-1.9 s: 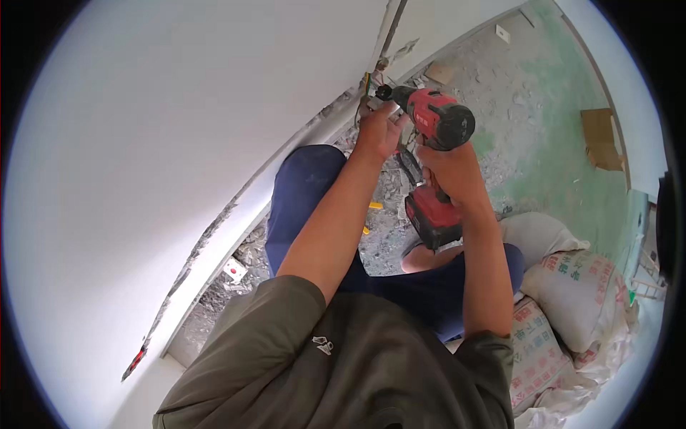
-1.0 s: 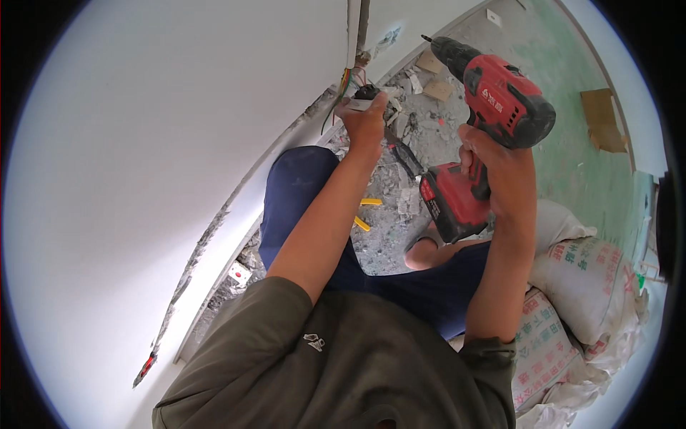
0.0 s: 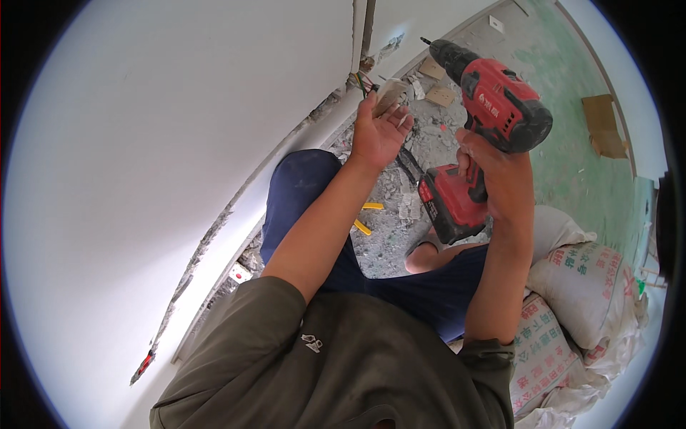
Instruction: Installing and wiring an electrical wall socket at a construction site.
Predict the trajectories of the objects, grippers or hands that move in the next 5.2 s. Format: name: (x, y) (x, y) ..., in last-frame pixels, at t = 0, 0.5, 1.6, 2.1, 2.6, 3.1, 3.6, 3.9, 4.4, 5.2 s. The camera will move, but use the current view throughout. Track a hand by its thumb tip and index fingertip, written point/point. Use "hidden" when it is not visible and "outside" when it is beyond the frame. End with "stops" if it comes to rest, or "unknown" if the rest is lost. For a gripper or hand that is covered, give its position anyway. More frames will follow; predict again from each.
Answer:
red and black cordless drill: (489, 127) (486, 126) (450, 139) (438, 136) (430, 132) (431, 125) (426, 122) (424, 123) (427, 125) (442, 115)
wall socket with wires: (387, 95) (373, 107) (386, 92) (380, 95) (381, 100) (381, 100) (379, 100) (379, 101) (383, 99) (385, 99)
left hand: (372, 93)/(388, 95) (387, 105)/(360, 101) (389, 88)/(390, 91) (396, 100)/(389, 93) (399, 107)/(383, 86) (403, 104)/(383, 86) (403, 103)/(384, 87) (403, 104)/(386, 87) (402, 106)/(389, 89) (407, 106)/(393, 88)
right hand: (462, 136)/(467, 127) (461, 135)/(465, 136) (428, 152)/(429, 134) (419, 151)/(417, 140) (413, 145)/(411, 140) (414, 129)/(410, 130) (407, 128)/(408, 128) (404, 132)/(407, 134) (407, 138)/(411, 144) (430, 127)/(436, 131)

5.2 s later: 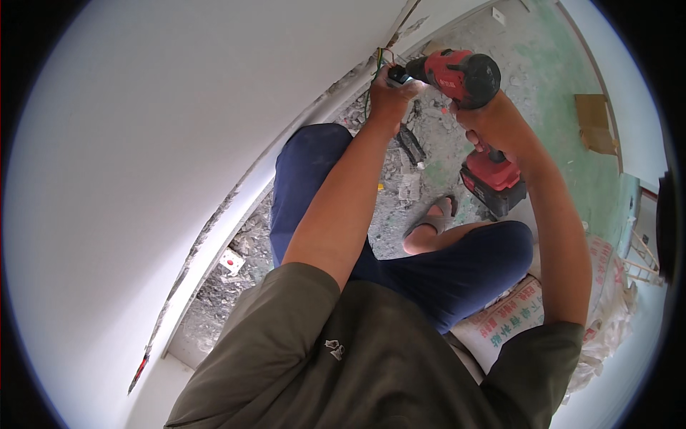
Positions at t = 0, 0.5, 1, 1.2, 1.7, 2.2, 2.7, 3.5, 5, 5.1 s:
red and black cordless drill: (467, 100) (454, 112) (445, 111) (468, 99) (453, 118) (500, 122) (495, 123) (471, 122) (455, 126) (455, 127)
left hand: (422, 87)/(407, 67) (418, 83)/(403, 63) (409, 75)/(407, 69) (422, 86)/(406, 64) (416, 84)/(400, 63) (419, 83)/(403, 73) (402, 66)/(397, 73) (409, 73)/(395, 67) (406, 87)/(389, 64) (406, 87)/(389, 64)
right hand: (455, 111)/(459, 115) (452, 130)/(450, 115) (462, 122)/(465, 113) (466, 120)/(466, 113) (445, 139)/(445, 134) (482, 130)/(475, 108) (476, 134)/(472, 113) (454, 134)/(449, 120) (435, 133)/(432, 125) (436, 134)/(433, 125)

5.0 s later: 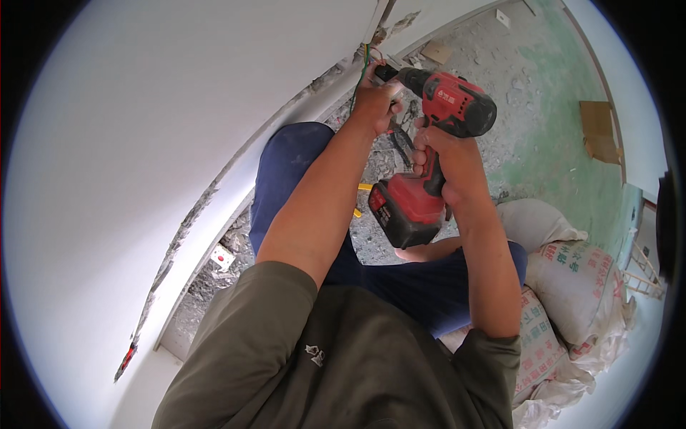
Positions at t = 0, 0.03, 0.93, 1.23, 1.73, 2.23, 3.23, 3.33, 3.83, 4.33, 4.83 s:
red and black cordless drill: (444, 125) (444, 126) (443, 113) (460, 121) (528, 130) (535, 131) (524, 124) (521, 125) (502, 128) (480, 124) (492, 127)
left hand: (400, 86)/(383, 63) (400, 85)/(383, 63) (399, 87)/(384, 66) (404, 77)/(390, 66) (411, 68)/(401, 63) (378, 50)/(403, 54) (405, 71)/(398, 73) (411, 83)/(386, 74) (400, 66)/(392, 68) (382, 58)/(387, 68) (384, 61)/(386, 70)
right hand: (422, 133)/(421, 124) (423, 133)/(421, 124) (444, 135)/(441, 123) (447, 141)/(442, 129) (512, 132)/(507, 117) (523, 131)/(517, 114) (509, 128)/(503, 109) (503, 129)/(499, 111) (479, 137)/(479, 118) (460, 142)/(457, 119) (470, 138)/(467, 120)

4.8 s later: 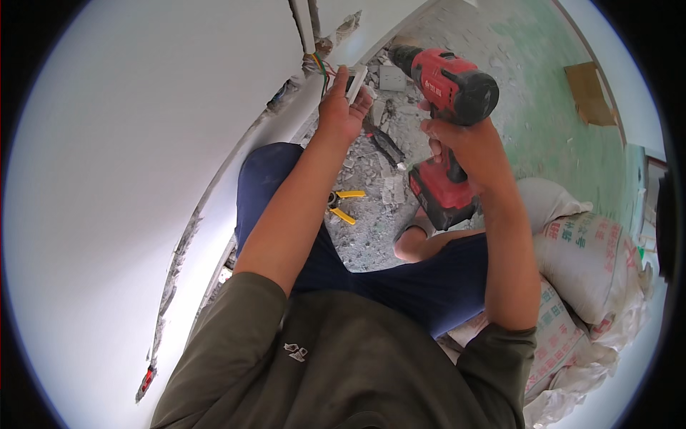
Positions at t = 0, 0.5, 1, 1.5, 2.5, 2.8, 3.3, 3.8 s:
red and black cordless drill: (450, 109) (515, 116) (538, 152) (465, 104) (481, 144) (445, 121) (417, 109) (409, 94)
wall socket with wires: (354, 84) (351, 82) (351, 78) (348, 84) (325, 99) (316, 105) (325, 101) (323, 102)
left hand: (340, 68)/(347, 75) (340, 68)/(349, 76) (339, 64)/(343, 67) (338, 90)/(349, 83) (320, 93)/(318, 90) (322, 100)/(324, 91) (336, 101)/(312, 96) (338, 102)/(313, 94)
right hand: (427, 127)/(423, 109) (495, 117)/(495, 100) (519, 143)/(521, 122) (456, 98)/(453, 84) (463, 152)/(453, 126) (441, 143)/(430, 126) (410, 132)/(393, 117) (410, 119)/(406, 104)

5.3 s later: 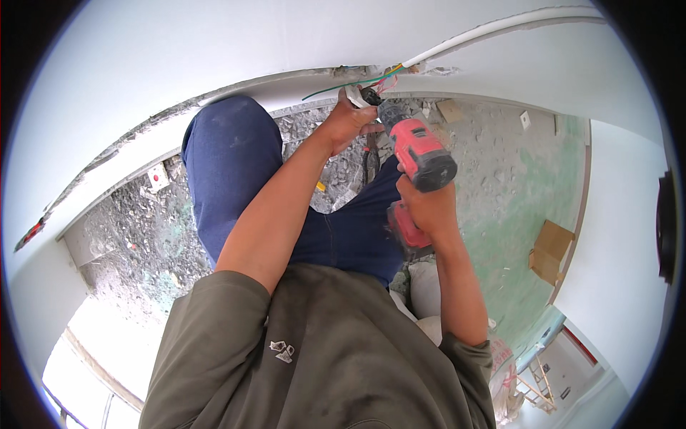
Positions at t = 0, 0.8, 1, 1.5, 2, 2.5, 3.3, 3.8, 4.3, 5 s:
red and black cordless drill: (417, 166) (418, 168) (419, 168) (418, 168) (433, 167) (484, 180) (469, 191) (471, 199) stops
black-handled pliers: (371, 159) (371, 159) (371, 159) (371, 159) (371, 159) (371, 159) (371, 159) (377, 158) (446, 152) (399, 130)
left hand: (378, 112)/(363, 88) (376, 111)/(362, 87) (375, 110)/(360, 86) (377, 110)/(359, 88) (377, 108)/(366, 88) (379, 101)/(364, 88) (360, 96)/(364, 90) (363, 95)/(372, 94) (366, 100)/(373, 95) (379, 103)/(367, 89)
right hand: (401, 178)/(404, 166) (400, 178)/(406, 162) (398, 179)/(404, 164) (401, 180)/(404, 168) (415, 180)/(417, 170) (457, 193)/(457, 174) (452, 183)/(459, 183) (371, 180)/(380, 176) (437, 164)/(443, 153) (389, 160)/(398, 139)

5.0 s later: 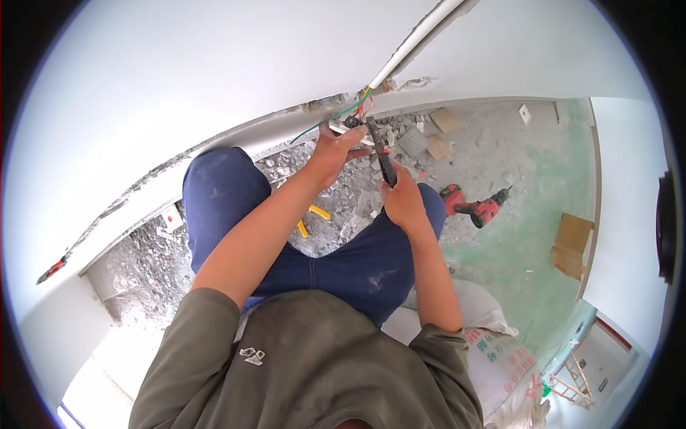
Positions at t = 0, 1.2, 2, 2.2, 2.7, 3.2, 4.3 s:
wall socket with wires: (352, 129) (352, 127) (350, 127) (348, 124) (344, 124) (344, 125) (335, 125)
left hand: (363, 128)/(352, 115) (362, 129)/(354, 115) (361, 130)/(342, 116) (355, 129)/(344, 114) (354, 130)/(350, 113) (354, 125)/(357, 118) (343, 127)/(347, 121)
right hand: (383, 182)/(390, 159) (383, 182)/(386, 170) (394, 175)/(393, 163) (383, 180)/(387, 171) (368, 182)/(371, 175) (370, 181)/(371, 173) (363, 183)/(364, 172)

